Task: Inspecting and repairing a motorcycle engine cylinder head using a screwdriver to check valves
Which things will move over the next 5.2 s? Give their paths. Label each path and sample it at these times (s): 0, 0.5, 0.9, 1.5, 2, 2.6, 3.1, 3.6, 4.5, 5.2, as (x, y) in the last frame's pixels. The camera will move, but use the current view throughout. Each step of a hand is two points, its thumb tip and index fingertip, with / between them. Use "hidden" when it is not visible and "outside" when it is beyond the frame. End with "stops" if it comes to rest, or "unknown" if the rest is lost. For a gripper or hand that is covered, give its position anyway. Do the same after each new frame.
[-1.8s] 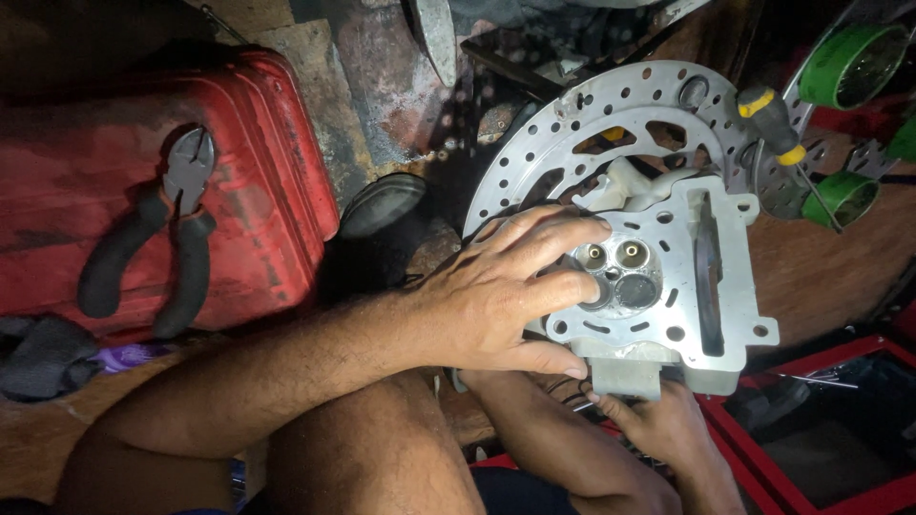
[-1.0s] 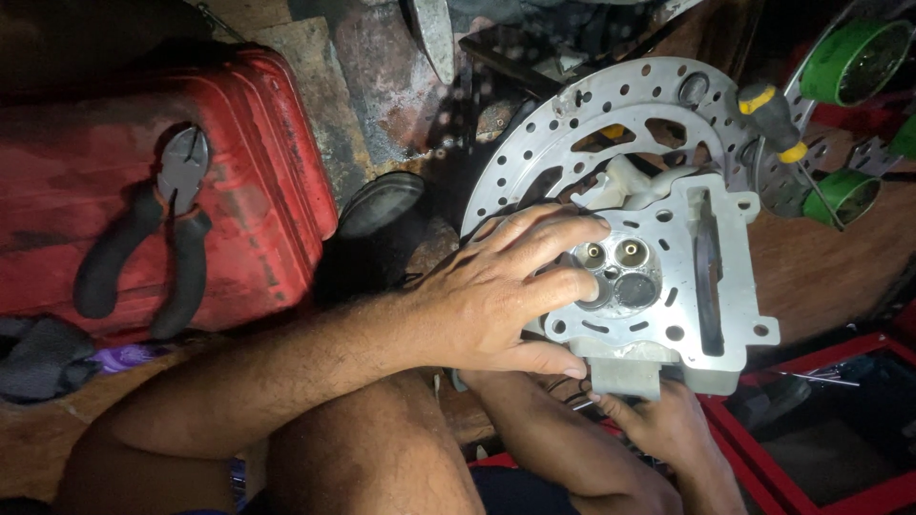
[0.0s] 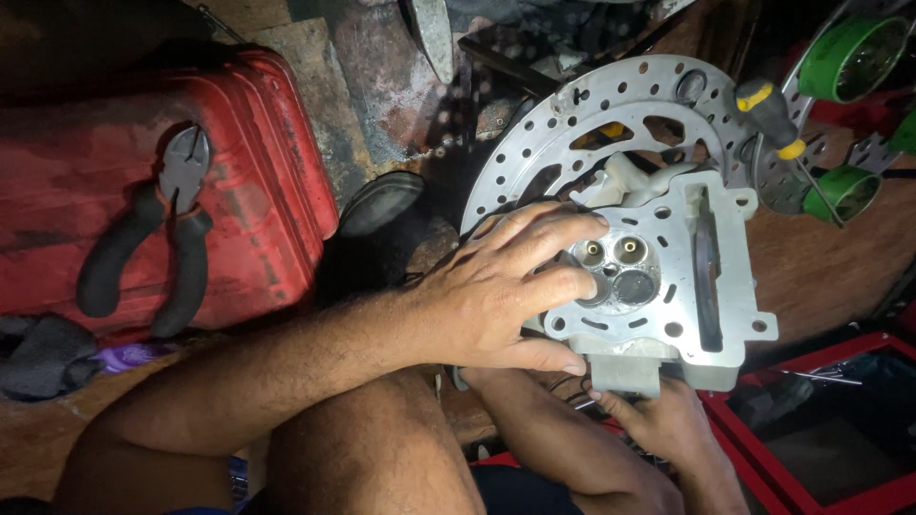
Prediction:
silver engine cylinder head: (657, 280) (655, 281) (639, 278) (630, 276) (643, 280) (648, 282) (651, 283) (666, 281) (668, 283) (676, 284)
left hand: (577, 367)/(583, 290) (577, 370)/(584, 288) (546, 271)/(557, 262) (552, 275)/(567, 270) (578, 340)/(592, 291) (577, 338)/(591, 289) (577, 338)/(589, 290) (569, 336)/(582, 272) (565, 338)/(571, 287) (560, 340)/(563, 279)
right hand: (599, 396)/(605, 369) (600, 394)/(609, 360) (599, 398)/(614, 359) (599, 396)/(613, 357) (600, 396)/(616, 353) (600, 394)/(614, 348) (600, 394)/(611, 361) (598, 393)/(605, 366) (596, 393)/(604, 359) (588, 384)/(603, 330)

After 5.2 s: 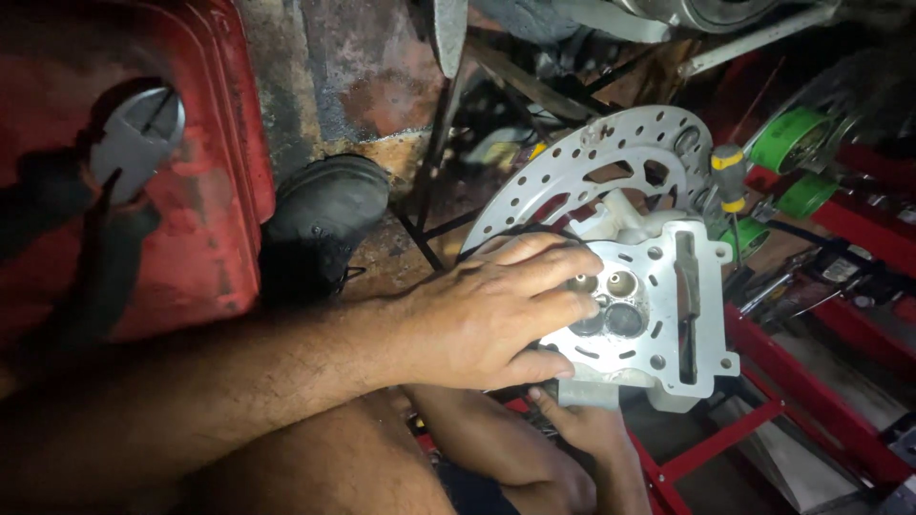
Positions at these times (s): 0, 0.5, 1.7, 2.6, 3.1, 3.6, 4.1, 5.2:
right hand: (534, 391)/(551, 340) (536, 388)/(554, 340) (538, 388)/(552, 345) (539, 390)/(548, 353) stops

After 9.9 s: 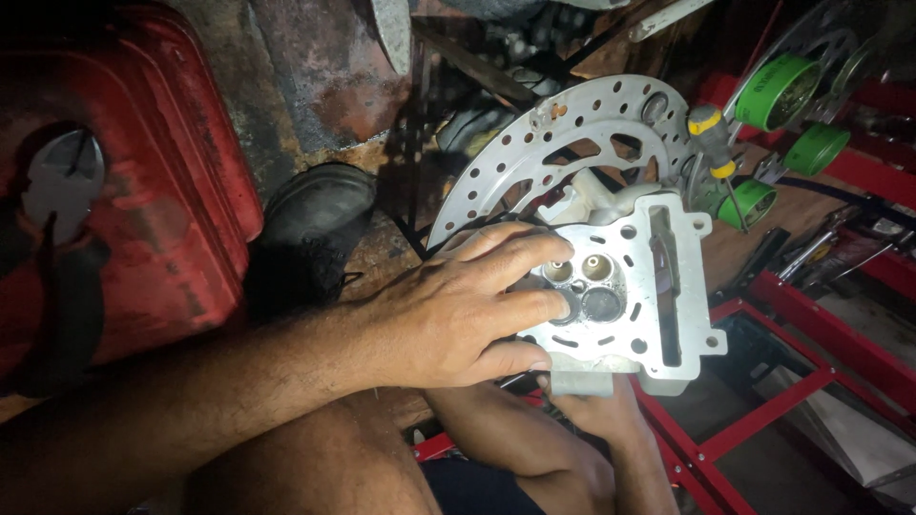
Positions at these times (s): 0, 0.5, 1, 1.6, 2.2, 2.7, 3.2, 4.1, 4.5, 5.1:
silver engine cylinder head: (624, 295) (625, 295) (626, 295) (626, 295) (627, 296) (627, 297) (627, 296) (627, 297) (624, 295) (591, 281)

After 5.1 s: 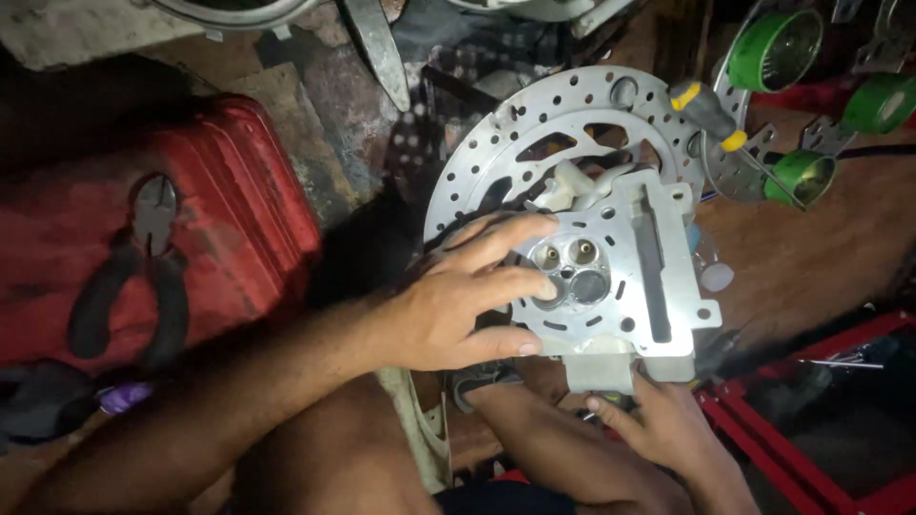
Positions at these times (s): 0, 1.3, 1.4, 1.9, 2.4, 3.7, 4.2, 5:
silver engine cylinder head: (610, 279) (625, 274) stops
right hand: (596, 403)/(604, 360) (593, 395)/(606, 379) (592, 394)/(602, 378) (591, 396)/(603, 380) (591, 395)/(604, 386) (592, 395)/(610, 398) (593, 395)/(602, 383) (593, 395)/(608, 388)

